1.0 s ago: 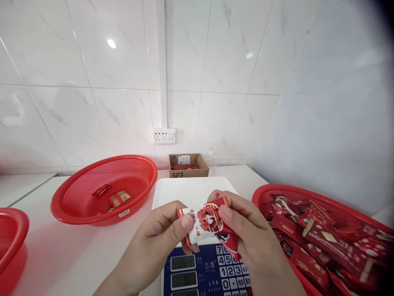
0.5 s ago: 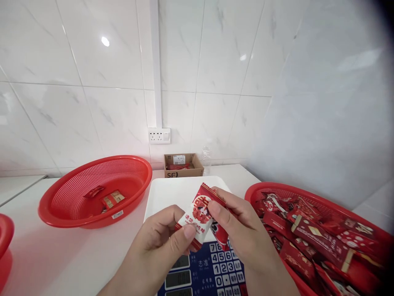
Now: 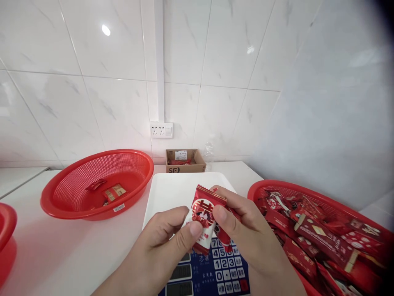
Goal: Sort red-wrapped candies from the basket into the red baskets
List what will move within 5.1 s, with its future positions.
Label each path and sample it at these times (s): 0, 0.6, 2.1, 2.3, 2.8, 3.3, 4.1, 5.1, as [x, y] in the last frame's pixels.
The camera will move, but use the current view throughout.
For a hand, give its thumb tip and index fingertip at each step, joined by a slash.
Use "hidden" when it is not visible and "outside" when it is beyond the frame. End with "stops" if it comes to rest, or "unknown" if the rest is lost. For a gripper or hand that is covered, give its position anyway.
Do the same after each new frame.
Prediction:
red and white candy packet with round emblem: [204, 217] [191, 225] [203, 206] [199, 201] [190, 219] [193, 205] [201, 197] [176, 182]
bright red candy with black and white lettering: [224, 236] [216, 236] [223, 223] [221, 224] [218, 229] [212, 216] [215, 211] [206, 198]
left hand: [203, 218]/[198, 248] [194, 207]/[208, 228] [210, 229]/[201, 243] [206, 222]/[196, 236] [183, 196]/[185, 211] [195, 201]/[192, 212] [202, 212]/[200, 228] [185, 196]/[194, 183]
right hand: [207, 204]/[208, 219] [190, 224]/[171, 215] [210, 191]/[215, 209] [204, 195]/[211, 214] [194, 211]/[209, 227] [197, 190]/[208, 209] [205, 181]/[205, 198] [207, 203]/[219, 164]

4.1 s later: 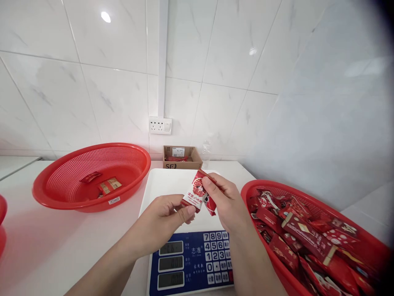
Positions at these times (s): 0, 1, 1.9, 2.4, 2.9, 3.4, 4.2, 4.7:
red and white candy packet with round emblem: [198, 192] [174, 176] [166, 171] [166, 177] [179, 194] [182, 197] [191, 205] [193, 203]
bright red candy with black and white lettering: [211, 205] [203, 192] [191, 200] [193, 176] [200, 190] hidden hidden hidden
left hand: [197, 206]/[195, 220] [182, 190]/[191, 178] [175, 187]/[176, 202] [171, 184]/[174, 170] [187, 211]/[178, 169] [190, 220]/[180, 170] [199, 236]/[189, 177] [181, 202]/[181, 167]
right hand: [202, 176]/[201, 193] [203, 197]/[217, 159] [196, 199]/[192, 186] [199, 178]/[196, 178] [196, 190]/[190, 186] [190, 187]/[180, 189] [196, 213]/[202, 227] [206, 202]/[197, 198]

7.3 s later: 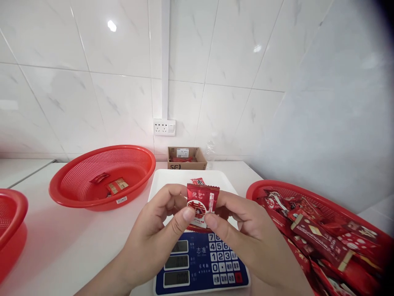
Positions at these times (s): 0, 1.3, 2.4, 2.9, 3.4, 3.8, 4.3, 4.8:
red and white candy packet with round emblem: [201, 206] [196, 203] [205, 222] [207, 225] [206, 222] [206, 222] [205, 222] [203, 220]
left hand: [193, 205]/[197, 205] [194, 220]/[193, 193] [196, 238]/[203, 215] [197, 246]/[196, 221] [196, 243]/[196, 218] [196, 248]/[196, 222] [197, 246]/[197, 221] [194, 239]/[195, 217]
right hand: [201, 213]/[195, 218] [204, 208]/[204, 191] [218, 212]/[219, 229] [222, 210]/[227, 231] [219, 207]/[224, 228] [220, 208]/[221, 227] [220, 208]/[222, 226] [218, 208]/[217, 221]

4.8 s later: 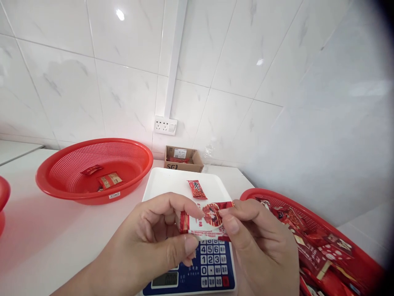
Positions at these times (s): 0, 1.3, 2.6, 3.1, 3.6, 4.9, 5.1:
red and white candy packet with round emblem: [207, 220] [218, 211] [220, 212] [201, 216] [177, 194] [177, 187] [177, 187]
dark red candy packet with white label: hidden hidden hidden hidden hidden [284, 246] [287, 232]
left hand: [197, 239]/[200, 217] [198, 224]/[204, 198] [203, 223]/[203, 211] [198, 202]/[198, 219] [169, 193]/[178, 189] [192, 219]/[190, 193] [195, 219]/[196, 196]
right hand: [222, 210]/[221, 223] [232, 197]/[235, 184] [207, 221]/[192, 212] [196, 205]/[196, 227] [207, 194]/[202, 202] [296, 247]/[284, 219] [299, 229]/[289, 206]

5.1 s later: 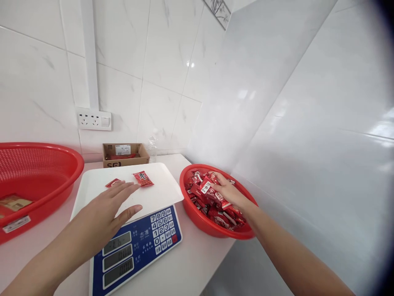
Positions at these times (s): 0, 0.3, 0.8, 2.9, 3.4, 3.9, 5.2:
dark red candy packet with white label: [206, 188] [154, 198] [120, 176] hidden hidden [137, 195] [106, 192]
maroon candy with white lettering: hidden hidden hidden hidden hidden [207, 177] [154, 174]
bunch of long red snack packets with gold print: [215, 191] [176, 203] [155, 182] hidden hidden hidden hidden
left hand: [139, 205]/[140, 186] [150, 203]/[155, 184] [120, 180]/[125, 169] unknown
right hand: [211, 183]/[207, 172] [167, 186]/[165, 168] [162, 154]/[155, 150] [223, 185]/[214, 175] [196, 209]/[186, 204] [202, 179]/[201, 176] [141, 178]/[147, 161]

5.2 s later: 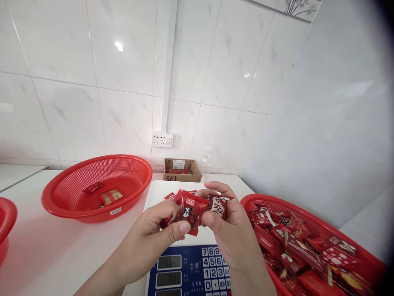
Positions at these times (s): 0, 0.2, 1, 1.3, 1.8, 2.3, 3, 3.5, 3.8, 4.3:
dark red candy packet with white label: [171, 210] [173, 216] [170, 197] [158, 187] [172, 198] [188, 213] [179, 207] [172, 223] hidden hidden
small red candy with dark picture: [190, 211] [193, 213] [195, 208] [194, 219] [194, 225] stops
maroon candy with white lettering: [217, 206] [219, 209] [225, 201] [200, 203] [210, 211] [207, 239] [222, 215] [211, 215] [209, 223] [213, 219]
left hand: [191, 219]/[185, 234] [196, 223]/[186, 235] [183, 205]/[185, 212] [170, 190]/[171, 189] [180, 203]/[182, 186] [184, 211]/[183, 182] [180, 210]/[187, 203] [184, 226]/[182, 225] [185, 222]/[184, 213] [179, 222]/[185, 218]
right hand: [204, 210]/[207, 187] [198, 211]/[208, 195] [207, 195]/[214, 188] [195, 204]/[192, 199] [204, 189]/[200, 182] [192, 200]/[196, 219] [210, 188]/[208, 194] [200, 203]/[197, 200] [199, 208]/[191, 207] [202, 209]/[195, 207]

